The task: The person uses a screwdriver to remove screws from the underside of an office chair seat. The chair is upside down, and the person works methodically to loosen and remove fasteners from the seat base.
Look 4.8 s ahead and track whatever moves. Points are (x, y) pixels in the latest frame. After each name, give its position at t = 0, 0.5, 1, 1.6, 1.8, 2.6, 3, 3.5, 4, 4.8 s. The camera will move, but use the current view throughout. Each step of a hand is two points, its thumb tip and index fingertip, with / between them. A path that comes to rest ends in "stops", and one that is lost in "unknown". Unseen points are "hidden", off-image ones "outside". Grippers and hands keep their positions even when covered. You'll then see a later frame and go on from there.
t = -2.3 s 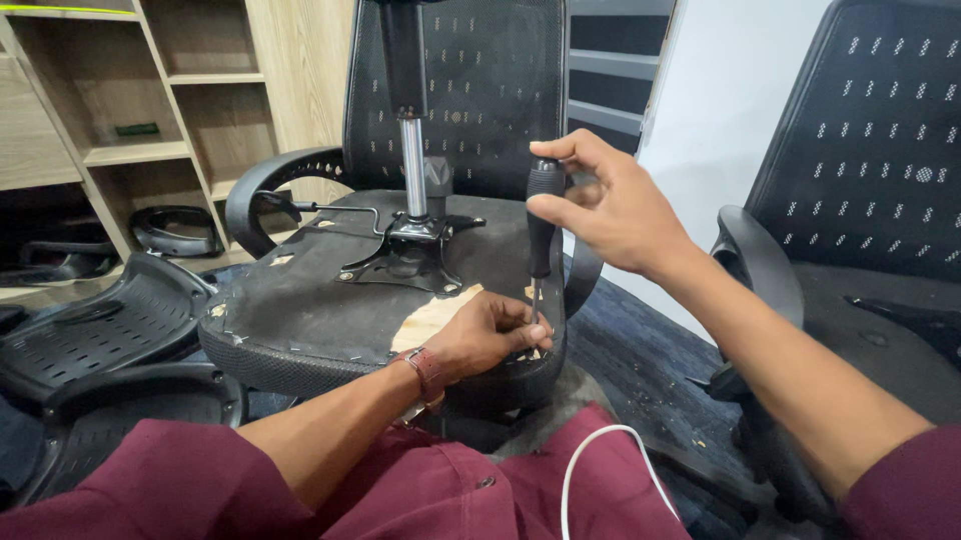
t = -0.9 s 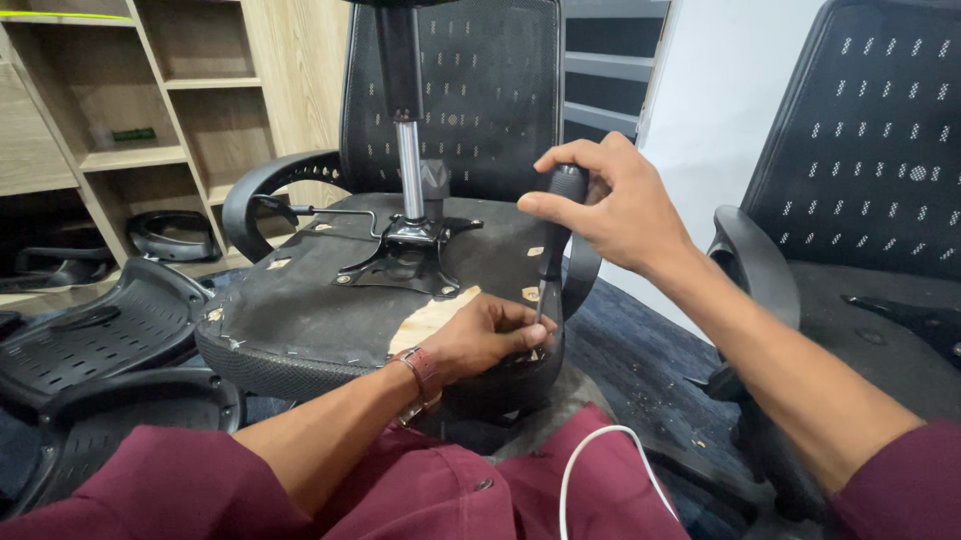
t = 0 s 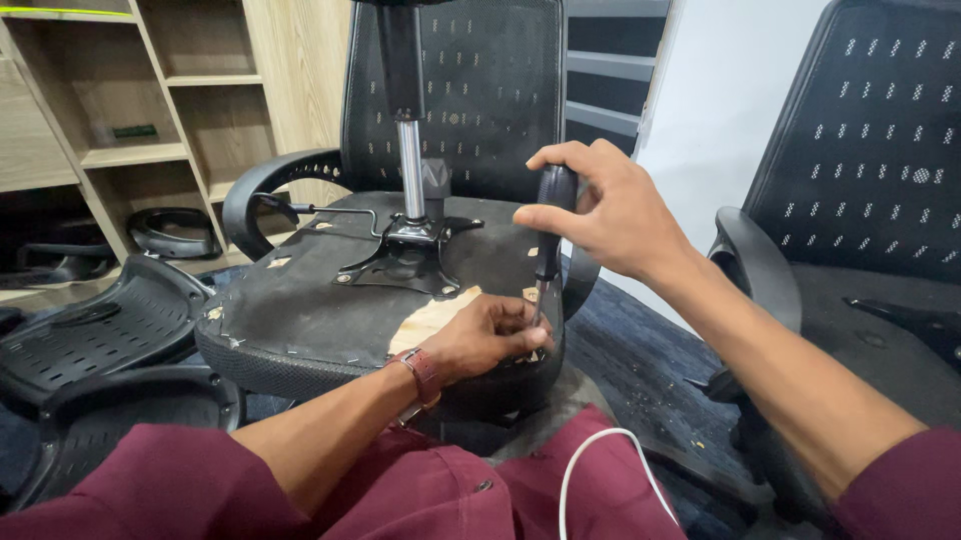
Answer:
right hand: (532, 222)/(543, 172) (521, 215)/(513, 148) (537, 190)/(509, 153) (531, 217)/(531, 159) (520, 211)/(516, 154) (530, 206)/(543, 154) (519, 207)/(519, 141) (530, 204)/(515, 146) (526, 207)/(506, 152) (517, 210)/(516, 151)

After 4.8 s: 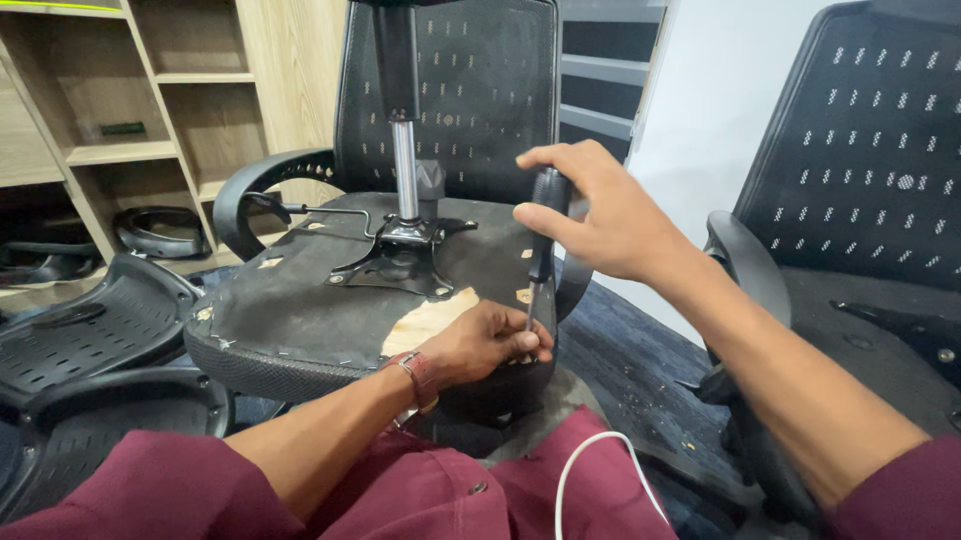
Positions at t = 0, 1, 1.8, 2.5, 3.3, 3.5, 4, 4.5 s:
right hand: (514, 213)/(514, 155) (519, 206)/(510, 150) (532, 214)/(534, 168) (532, 206)/(513, 151) (530, 211)/(509, 155) (538, 219)/(544, 167) (529, 208)/(534, 152) (533, 209)/(533, 152)

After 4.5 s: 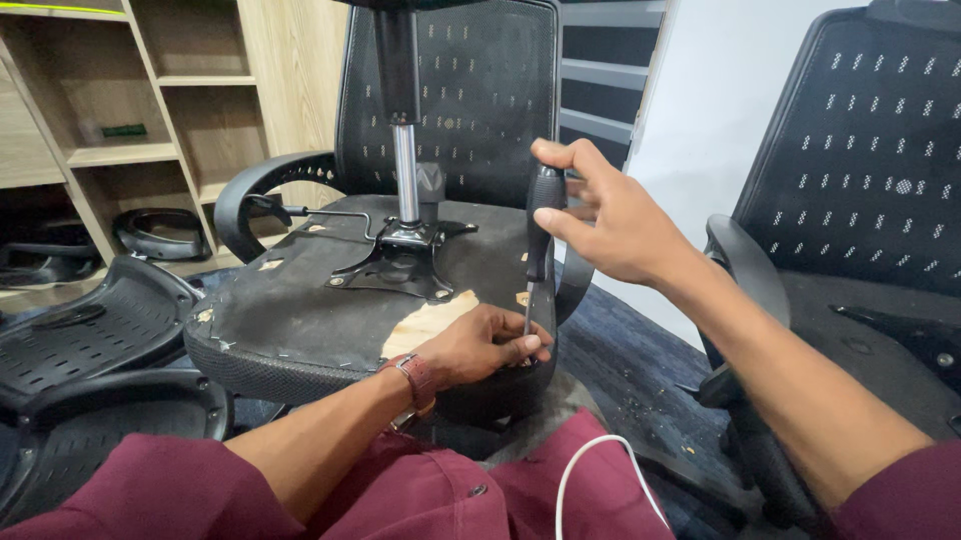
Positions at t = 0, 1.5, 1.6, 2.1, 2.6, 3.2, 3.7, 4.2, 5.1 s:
left hand: (538, 342)/(545, 344) (530, 332)/(536, 326) (529, 338)/(533, 330) (531, 339)/(535, 331) (526, 332)/(536, 337) (534, 339)/(539, 340) (533, 341)/(537, 343) (532, 338)/(537, 345) (529, 334)/(536, 336)
right hand: (532, 212)/(531, 155) (548, 221)/(569, 183) (536, 200)/(550, 166) (538, 194)/(548, 170) (543, 191)/(523, 156) (536, 205)/(519, 158) (533, 205)/(522, 147) (532, 195)/(519, 146) (531, 200)/(511, 149)

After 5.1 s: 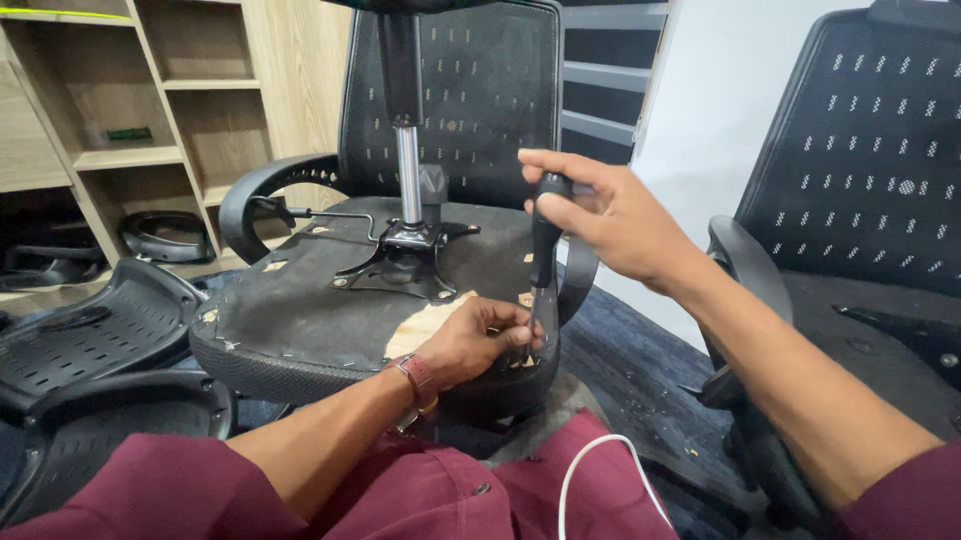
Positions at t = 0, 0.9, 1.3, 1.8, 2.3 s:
right hand: (535, 201)/(514, 151) (532, 204)/(505, 155) (531, 207)/(512, 155) (537, 223)/(496, 204) (532, 235)/(547, 175)

